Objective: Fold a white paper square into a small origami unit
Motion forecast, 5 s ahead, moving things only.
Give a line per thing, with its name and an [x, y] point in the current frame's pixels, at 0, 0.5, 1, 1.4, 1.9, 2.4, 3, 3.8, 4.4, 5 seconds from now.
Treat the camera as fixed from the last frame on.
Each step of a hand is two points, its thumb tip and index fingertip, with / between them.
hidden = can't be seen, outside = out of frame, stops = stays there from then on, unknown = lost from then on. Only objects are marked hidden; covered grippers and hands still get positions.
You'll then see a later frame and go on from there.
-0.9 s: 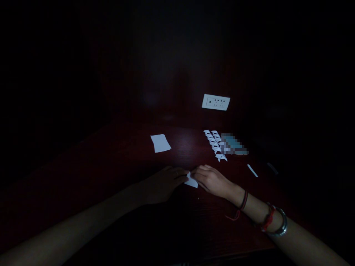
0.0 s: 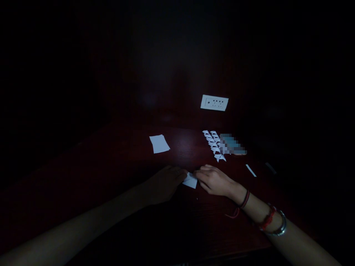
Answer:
small white folded paper square: [190, 181] [190, 180] [193, 180] [188, 174] [188, 178] [180, 172] [187, 177] [187, 173] stops
left hand: [176, 184]/[189, 176] [176, 184]/[188, 176] [180, 181]/[189, 174] [183, 170]/[184, 174] [186, 176]/[185, 180] [175, 166]/[175, 172] [181, 181]/[190, 168] [181, 167]/[182, 172] [179, 167]/[180, 166] [185, 172]/[188, 160]
right hand: [201, 181]/[194, 179] [204, 182]/[200, 180] [194, 176]/[195, 175] [193, 172]/[193, 172] [192, 178]/[191, 177] [201, 167]/[199, 168] [195, 170]/[192, 166] [192, 179]/[188, 163] [192, 172]/[190, 162] [192, 172]/[187, 168]

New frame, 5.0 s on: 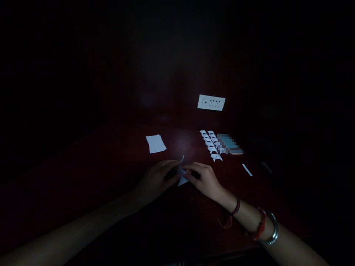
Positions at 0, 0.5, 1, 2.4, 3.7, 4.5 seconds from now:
small white folded paper square: [182, 173] [182, 166] [182, 177] [182, 174] [180, 177] [180, 182]
left hand: [179, 174]/[182, 163] [172, 166]/[175, 162] [174, 170]/[179, 168] [176, 177]/[182, 163] [175, 173]/[177, 168] [174, 175]/[178, 175]
right hand: [186, 175]/[181, 170] [193, 169]/[190, 156] [191, 176]/[185, 163] [190, 174]/[186, 159] [189, 175]/[180, 170] [187, 178]/[180, 176]

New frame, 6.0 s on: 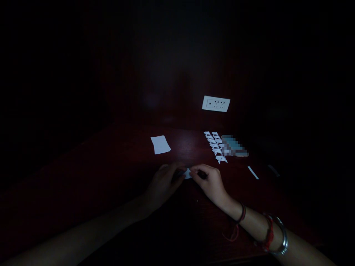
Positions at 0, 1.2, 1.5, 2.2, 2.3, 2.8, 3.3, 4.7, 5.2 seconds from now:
small white folded paper square: [187, 174] [189, 177] [187, 175] [188, 180] [188, 179] [187, 178] [185, 175] [189, 187] [187, 188]
left hand: [183, 176]/[185, 167] [189, 178]/[188, 166] [185, 176]/[186, 170] [187, 179]/[188, 179] [186, 179]/[188, 179] [183, 174]/[186, 178] [181, 172]/[183, 176] [179, 192]/[188, 187] [176, 193]/[184, 189]
right hand: [193, 173]/[189, 172] [194, 172]/[191, 175] [192, 176]/[189, 174] [191, 175]/[190, 179] [192, 174]/[190, 178] [192, 176]/[191, 179] [195, 175]/[193, 172] [201, 187]/[196, 191] [199, 191]/[193, 188]

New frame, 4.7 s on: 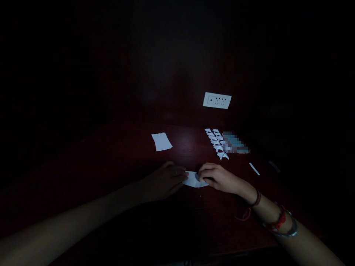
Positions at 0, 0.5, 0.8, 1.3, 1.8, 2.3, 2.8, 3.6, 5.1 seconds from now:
left hand: [183, 184]/[192, 180] [180, 186]/[188, 182] [181, 184]/[188, 181] [181, 184]/[188, 179] [180, 184]/[188, 179] [181, 186]/[187, 183] [182, 180]/[186, 164] [183, 179]/[190, 164] [183, 178]/[188, 169]
right hand: [205, 180]/[200, 184] [203, 183]/[197, 181] [200, 180]/[195, 178] [201, 178]/[199, 180] [200, 178]/[194, 173] [202, 175]/[197, 175] [197, 177]/[195, 161] [196, 172]/[193, 161] [194, 175]/[190, 171]

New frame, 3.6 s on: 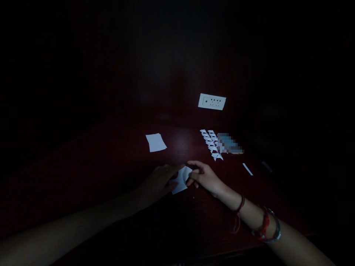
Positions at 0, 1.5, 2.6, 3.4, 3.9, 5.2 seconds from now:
small white folded paper square: [183, 180] [182, 180] [180, 171] [181, 169] [179, 174] [182, 177]
left hand: [176, 182]/[183, 167] [175, 181]/[181, 171] [176, 172]/[179, 166] [179, 168]/[178, 170] [180, 170]/[181, 170] [181, 174]/[181, 166]
right hand: [189, 174]/[187, 163] [187, 178]/[183, 174] [186, 174]/[183, 164] [186, 170]/[182, 168] [186, 170]/[182, 172] [185, 171]/[182, 173]

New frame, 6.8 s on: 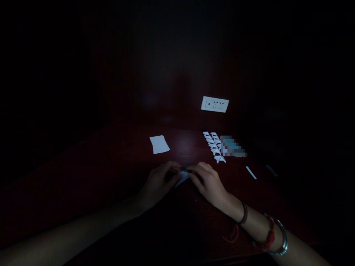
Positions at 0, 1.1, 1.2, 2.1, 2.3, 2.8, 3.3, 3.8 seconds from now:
small white folded paper square: [183, 177] [185, 183] [186, 185] [187, 184] [186, 185] [186, 186] [185, 186] [186, 182]
left hand: [181, 174]/[181, 169] [175, 169]/[180, 162] [177, 172]/[181, 166] [178, 196]/[191, 190] [176, 196]/[189, 190] [174, 196]/[186, 191] [173, 193]/[185, 190] [174, 190]/[188, 186]
right hand: [191, 175]/[186, 171] [191, 177]/[189, 176] [191, 179]/[189, 174] [193, 184]/[190, 187] [193, 185]/[187, 188] [195, 194]/[190, 190] [193, 192]/[190, 192] [193, 179]/[193, 182]

